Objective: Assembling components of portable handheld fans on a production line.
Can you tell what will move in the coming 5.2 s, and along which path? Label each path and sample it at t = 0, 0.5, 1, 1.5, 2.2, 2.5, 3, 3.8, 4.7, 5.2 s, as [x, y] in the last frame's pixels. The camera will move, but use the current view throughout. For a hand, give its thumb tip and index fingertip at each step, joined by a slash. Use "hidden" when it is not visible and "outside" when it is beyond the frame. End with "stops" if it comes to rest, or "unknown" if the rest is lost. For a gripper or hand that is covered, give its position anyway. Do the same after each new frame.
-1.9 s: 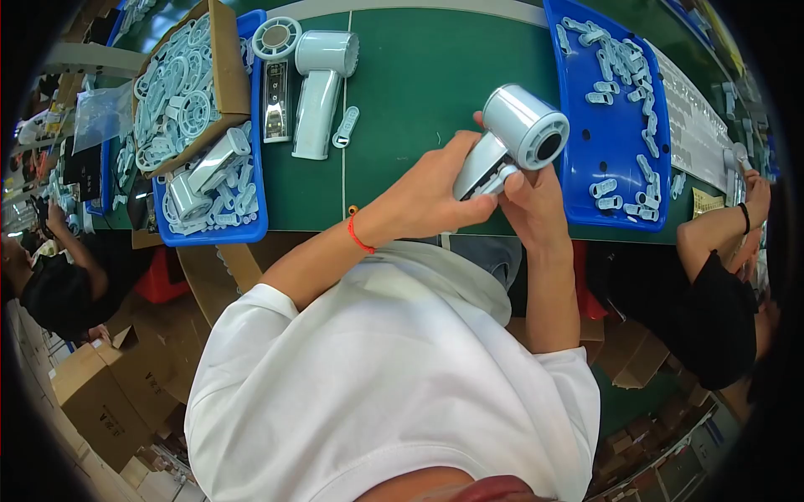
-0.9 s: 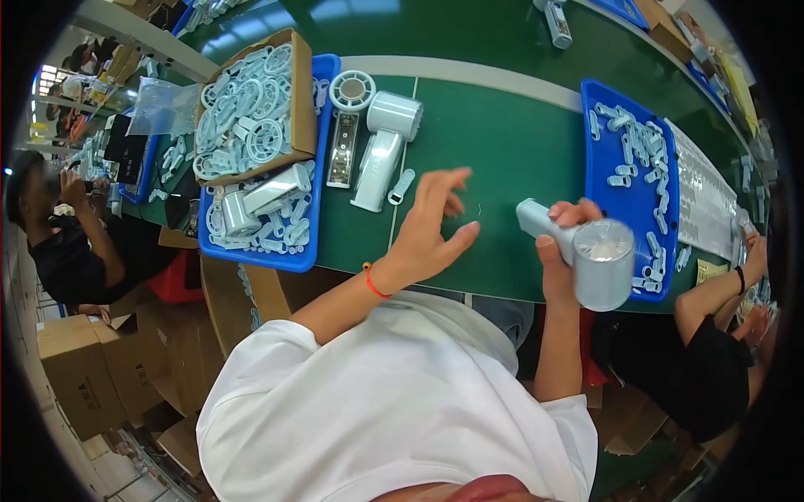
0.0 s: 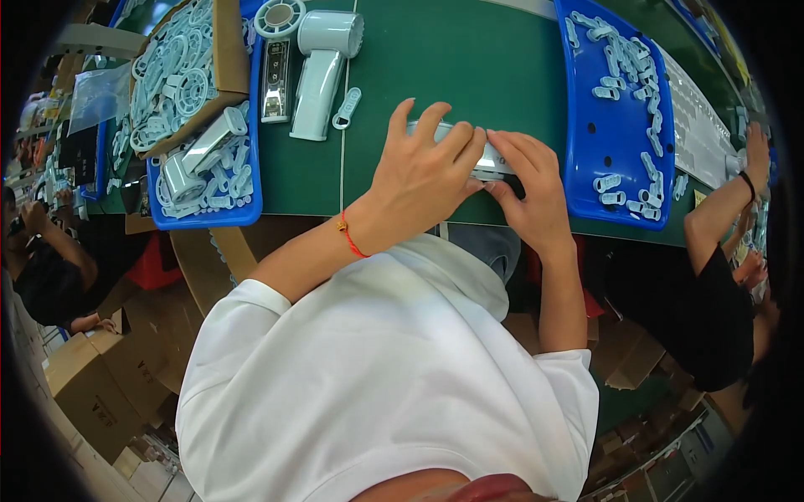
pale blue handheld fan: [475, 151] [474, 155] [467, 158] [473, 158] [482, 105] outside [690, 28] stops
pale blue handheld fan: [322, 69] [322, 69] [322, 69] [322, 69] [322, 69] [322, 69] [322, 69] [370, 55] [342, 53] [342, 53]
pale blue handheld fan: [278, 59] [278, 59] [278, 59] [278, 59] [278, 59] [278, 59] [278, 59] [278, 59] [280, 41] [479, 121]
small oval switch cover: hidden hidden hidden hidden [488, 125] outside hidden hidden hidden hidden
small oval switch cover: hidden hidden hidden hidden hidden [610, 187] [592, 156] hidden [535, 167] [514, 161]
left hand: [470, 179]/[481, 138] [475, 179]/[478, 141] [468, 157]/[472, 139] [464, 164]/[476, 136] [494, 165]/[482, 114] outside outside [370, 89]/[349, 56] [333, 67]/[298, 10] [490, 175]/[472, 106]
right hand: [495, 187]/[489, 139] [493, 179]/[496, 137] [491, 170]/[501, 133] [492, 177]/[499, 139] [496, 165]/[483, 124] [628, 190]/[632, 153] [599, 166]/[599, 152] [499, 173]/[487, 151] [535, 170]/[541, 137] [518, 162]/[523, 134]

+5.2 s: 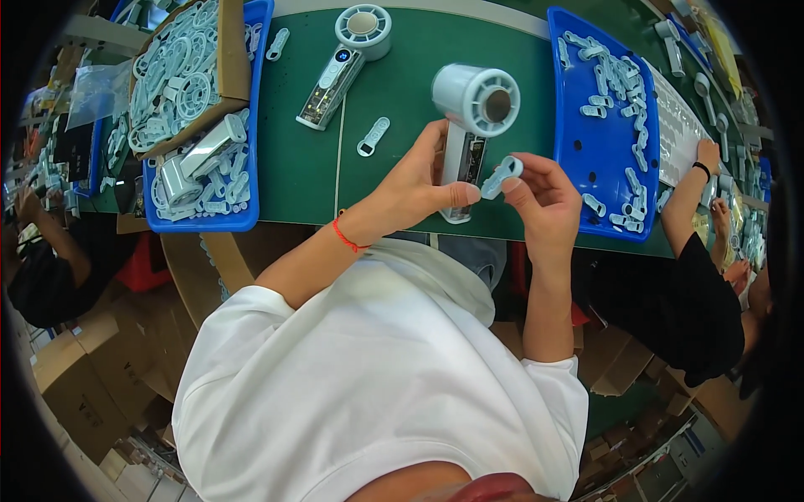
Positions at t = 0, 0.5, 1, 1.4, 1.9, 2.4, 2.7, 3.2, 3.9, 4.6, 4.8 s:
pale blue handheld fan: [470, 138] [483, 139] [491, 140] [497, 150] [508, 152] [561, 198] [429, 144] [461, 166] [463, 159] [510, 44] outside
small oval switch cover: [501, 177] [485, 175] [487, 173] [488, 180] hidden hidden hidden hidden hidden [507, 57] hidden
small oval switch cover: [594, 205] [594, 205] [594, 205] [594, 205] [594, 205] [594, 205] [594, 205] [594, 205] [594, 205] [594, 205] [579, 199]
left hand: [479, 189]/[463, 123] [481, 202]/[457, 121] [480, 196]/[473, 132] [481, 202]/[479, 148] [485, 207]/[490, 131] [413, 206]/[422, 188] [474, 214]/[485, 187] [468, 193]/[471, 157] [451, 184]/[466, 152] [525, 92]/[496, 51] outside
right hand: [505, 178]/[511, 151] [484, 175]/[498, 165] [486, 172]/[498, 146] [499, 172]/[494, 135] [473, 186]/[485, 120] [521, 190]/[534, 162] [459, 180]/[454, 114] [480, 192]/[484, 156] [480, 190]/[484, 151] [598, 217]/[603, 198] [580, 201]/[581, 188]

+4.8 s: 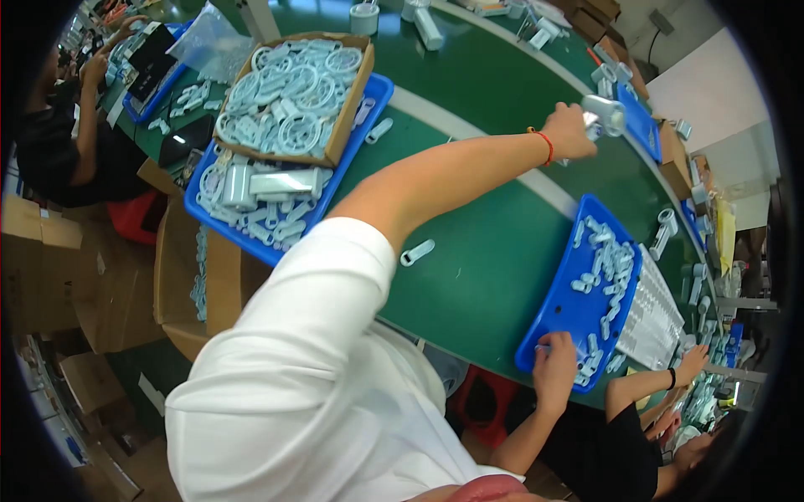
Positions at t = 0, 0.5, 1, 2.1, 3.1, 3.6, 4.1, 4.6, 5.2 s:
pale blue handheld fan: [593, 123] [565, 116] [565, 116] [565, 116] [565, 116] hidden hidden hidden hidden
pale blue handheld fan: [423, 23] [454, 24] [496, 36] [503, 281] [512, 305] [539, 337] [485, 285] [482, 302] [477, 301]
small oval switch cover: [544, 350] [552, 324] [481, 304] [495, 311] [494, 326] hidden hidden hidden hidden
left hand: [587, 151]/[570, 119] [469, 16]/[436, 6] outside [483, 334]/[493, 264] [482, 340]/[499, 288] [478, 327]/[503, 277] [469, 363]/[484, 368] [468, 310]/[486, 297] [467, 317]/[489, 299]
right hand: [543, 352]/[548, 343] [560, 332]/[558, 327] [483, 317]/[485, 298] [495, 308]/[501, 303] [509, 324]/[508, 283] [501, 315]/[532, 282] [478, 308]/[505, 279] [475, 326]/[499, 298] [481, 331]/[495, 302]

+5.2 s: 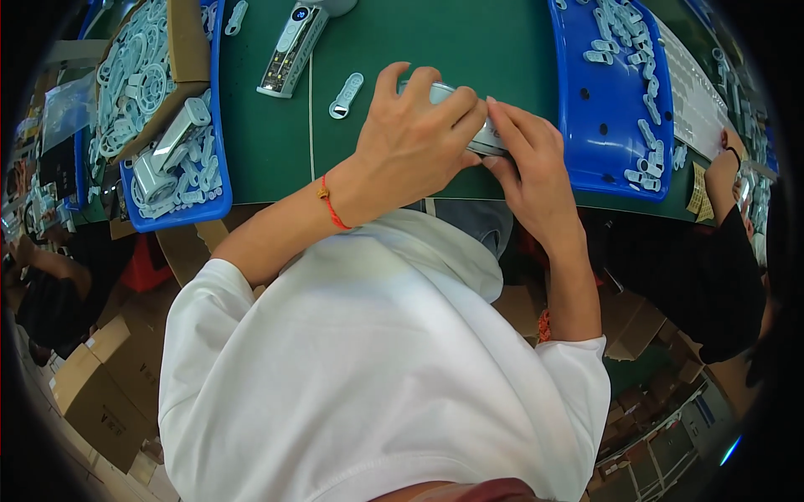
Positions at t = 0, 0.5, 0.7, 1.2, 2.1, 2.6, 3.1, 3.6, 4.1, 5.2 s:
pale blue handheld fan: [465, 119] [476, 115] [468, 123] [474, 116] [434, 92] [447, 61] [452, 76] [481, 82] [524, 115] [442, 88]
small oval switch cover: hidden hidden hidden hidden [432, 121] [447, 106] [444, 122] hidden hidden hidden
left hand: [464, 146]/[478, 107] [484, 140]/[490, 102] [467, 116]/[477, 83] [484, 149]/[491, 103] [460, 138]/[453, 94] [458, 152]/[403, 50] [444, 155]/[408, 60] [454, 157]/[437, 63] [412, 134]/[415, 116] [441, 139]/[446, 98]
right hand: [496, 156]/[489, 110] [495, 149]/[500, 113] [493, 151]/[498, 118] [491, 149]/[504, 98] outside [442, 126]/[453, 50] [458, 142]/[449, 81] [468, 153]/[465, 75] [468, 111]/[488, 85] [446, 146]/[480, 76]

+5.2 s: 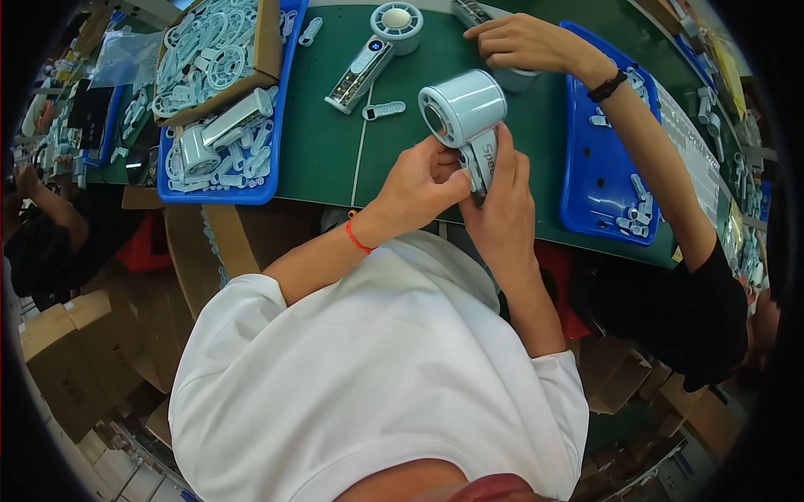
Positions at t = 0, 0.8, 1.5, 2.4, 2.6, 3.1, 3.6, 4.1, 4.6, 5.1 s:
pale blue handheld fan: [470, 132] [461, 160] [467, 136] [471, 135] [479, 145] [458, 156] [459, 143] [456, 145] [457, 147] [461, 153]
small oval switch cover: hidden [478, 175] [468, 173] [465, 170] [470, 182] [460, 166] [449, 151] [448, 154] [445, 152] [454, 165]
left hand: [464, 173]/[471, 141] [451, 171]/[449, 116] [455, 205]/[453, 132] [456, 198]/[447, 125] [463, 206]/[451, 133] [424, 163]/[455, 110] [443, 151]/[428, 105] [427, 145]/[425, 113] [455, 170]/[436, 119] [442, 164]/[439, 121]
right hand: [467, 180]/[501, 125] [476, 200]/[485, 153] [467, 189]/[461, 143] [458, 177]/[455, 141] [468, 175]/[464, 150] [483, 187]/[472, 125] [466, 191]/[486, 141] [459, 195]/[481, 144] [460, 190]/[485, 141] [480, 202]/[491, 146]

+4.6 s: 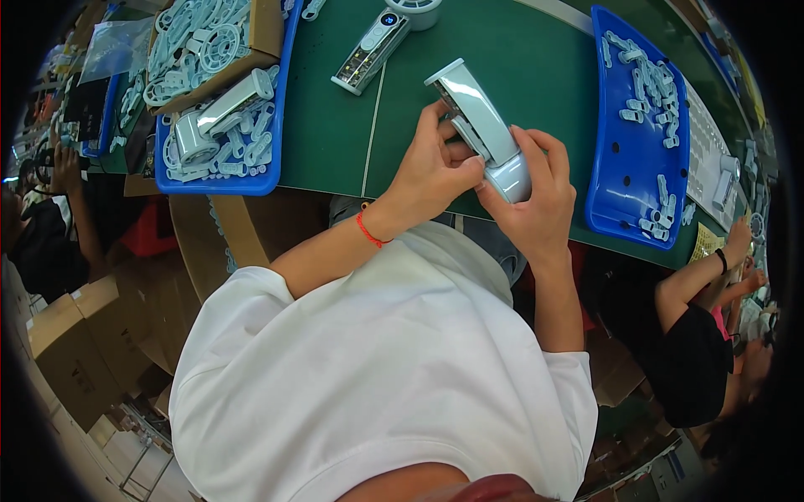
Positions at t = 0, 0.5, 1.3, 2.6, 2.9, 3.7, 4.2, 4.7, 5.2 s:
pale blue handheld fan: [484, 133] [488, 141] [487, 156] [426, 87] [387, 62] [407, 74] [564, 142] [503, 152] [502, 155]
pale blue handheld fan: hidden hidden hidden outside outside [527, 27] stops
small oval switch cover: [470, 138] [479, 154] [480, 164] [411, 99] [371, 83] [419, 105] hidden hidden hidden
left hand: [480, 159]/[460, 101] [468, 153]/[464, 103] [477, 158]/[462, 103] [400, 89]/[451, 93] [350, 53]/[430, 74] [377, 72]/[457, 64] [453, 120]/[477, 101] [496, 178]/[520, 147] [496, 176]/[515, 147]
right hand: [483, 180]/[514, 130] [506, 196]/[521, 136] [505, 213]/[513, 148] outside outside [422, 146]/[455, 57] [555, 183]/[584, 142] [515, 192]/[532, 150] [514, 187]/[534, 151]

